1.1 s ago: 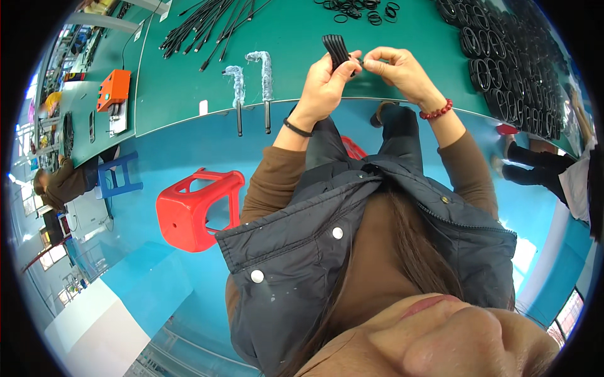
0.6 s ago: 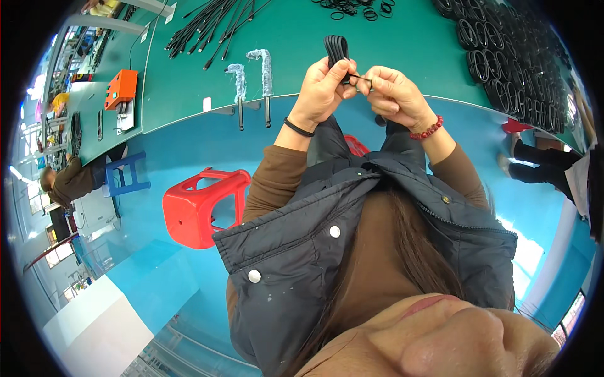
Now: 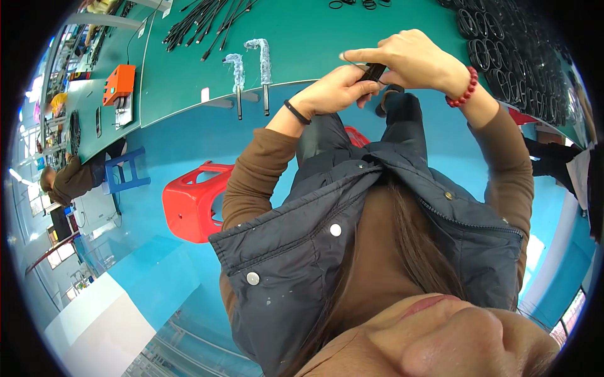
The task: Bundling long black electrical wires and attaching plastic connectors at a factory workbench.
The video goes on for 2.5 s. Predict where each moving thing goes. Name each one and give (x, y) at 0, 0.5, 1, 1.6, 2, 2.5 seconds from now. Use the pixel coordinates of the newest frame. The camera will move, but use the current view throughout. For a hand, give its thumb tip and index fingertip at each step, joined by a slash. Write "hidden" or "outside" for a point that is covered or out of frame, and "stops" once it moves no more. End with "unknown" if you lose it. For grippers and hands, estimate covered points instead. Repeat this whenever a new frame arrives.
coiled black cable: (373, 73) (351, 52) (365, 59) (369, 66) (369, 51) hidden
left hand: (368, 83)/(369, 87) (356, 64)/(362, 70) (370, 73)/(378, 77) (364, 74)/(368, 69) (378, 79)/(372, 64) (366, 67)/(365, 60)
right hand: (383, 57)/(355, 45) (383, 55)/(366, 34) (378, 57)/(352, 46) (381, 57)/(360, 47) (378, 63)/(370, 44) (487, 3)/outside

